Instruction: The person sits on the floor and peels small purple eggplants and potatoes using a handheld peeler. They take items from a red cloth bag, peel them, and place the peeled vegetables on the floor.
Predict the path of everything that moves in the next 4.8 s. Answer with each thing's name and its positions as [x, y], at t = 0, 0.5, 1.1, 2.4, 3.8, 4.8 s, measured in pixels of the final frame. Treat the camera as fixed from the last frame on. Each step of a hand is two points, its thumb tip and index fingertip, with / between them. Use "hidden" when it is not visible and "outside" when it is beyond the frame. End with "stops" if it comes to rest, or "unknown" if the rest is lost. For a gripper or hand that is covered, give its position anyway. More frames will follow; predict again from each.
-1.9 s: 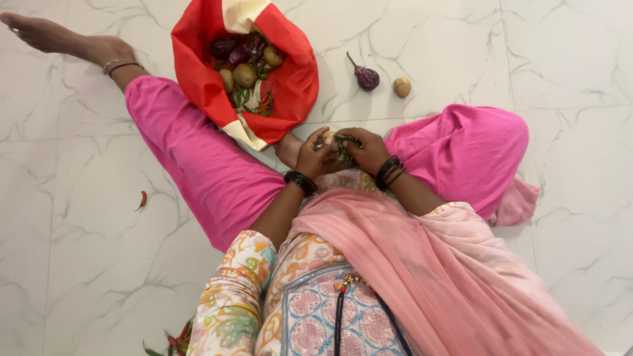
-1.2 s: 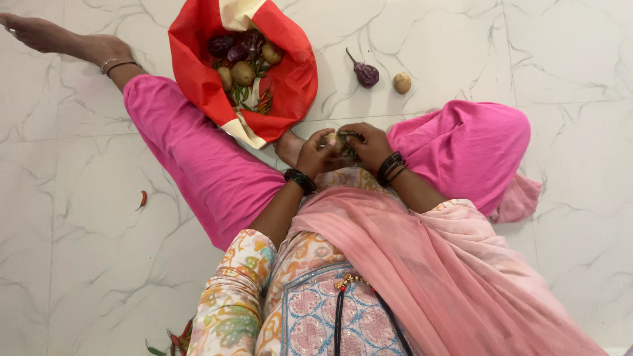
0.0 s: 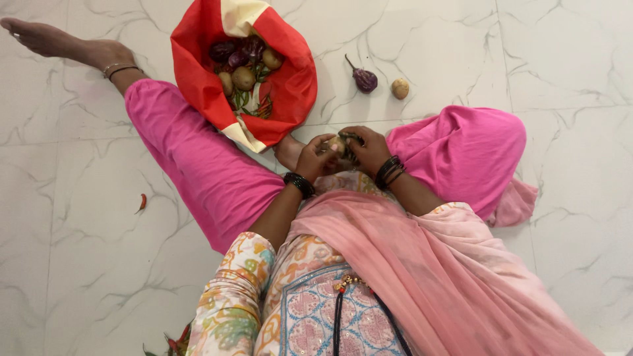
handheld peeler: [349, 137] [351, 136] [437, 62] [444, 87] [361, 140] [345, 146]
small brown potato: [336, 145] [336, 133] [423, 62] [434, 88] [423, 92] [423, 92]
round yellow-brown potato: [243, 78] [243, 78] [243, 78] [257, 82] [347, 143] [341, 147]
left hand: [336, 149]/[335, 137] [334, 143]/[332, 125] [277, 95]/[272, 85] [269, 93]/[254, 79] [330, 139]/[336, 140] [354, 146]/[356, 139]
right hand: [350, 140]/[345, 131] [338, 142]/[342, 128] [423, 64]/[432, 49] [444, 96]/[442, 73] [357, 146]/[357, 131] [351, 143]/[343, 122]

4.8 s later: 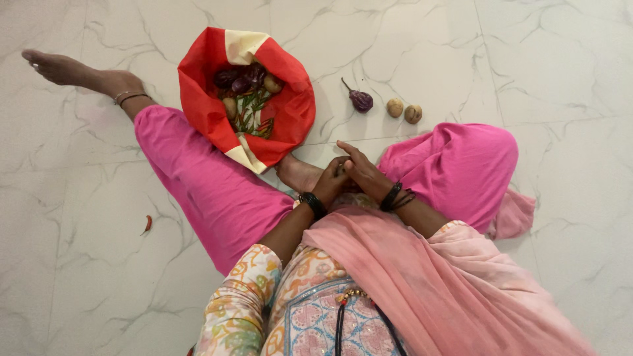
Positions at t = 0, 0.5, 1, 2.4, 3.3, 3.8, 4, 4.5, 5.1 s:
handheld peeler: [342, 165] [343, 162] [346, 155] [339, 162] [344, 157] [339, 160] [342, 159] [346, 156] [360, 114]
round yellow-brown potato: [337, 166] [332, 159] [335, 160] [332, 157] [335, 160] [328, 153] [330, 153] [344, 133] [348, 117]
left hand: [351, 165]/[353, 158] [331, 156]/[333, 150] [337, 160]/[334, 151] [323, 154]/[322, 151] [329, 156]/[328, 153] [322, 154]/[319, 148] [326, 156]/[320, 151] [335, 162]/[336, 159] [335, 164]/[336, 159]
right hand: [347, 162]/[340, 143] [343, 166]/[339, 154] [349, 160]/[347, 150] [346, 168]/[340, 159] [352, 161]/[347, 152] [346, 167]/[340, 157] [350, 163]/[345, 154] [354, 159]/[348, 151] [367, 121]/[364, 110]

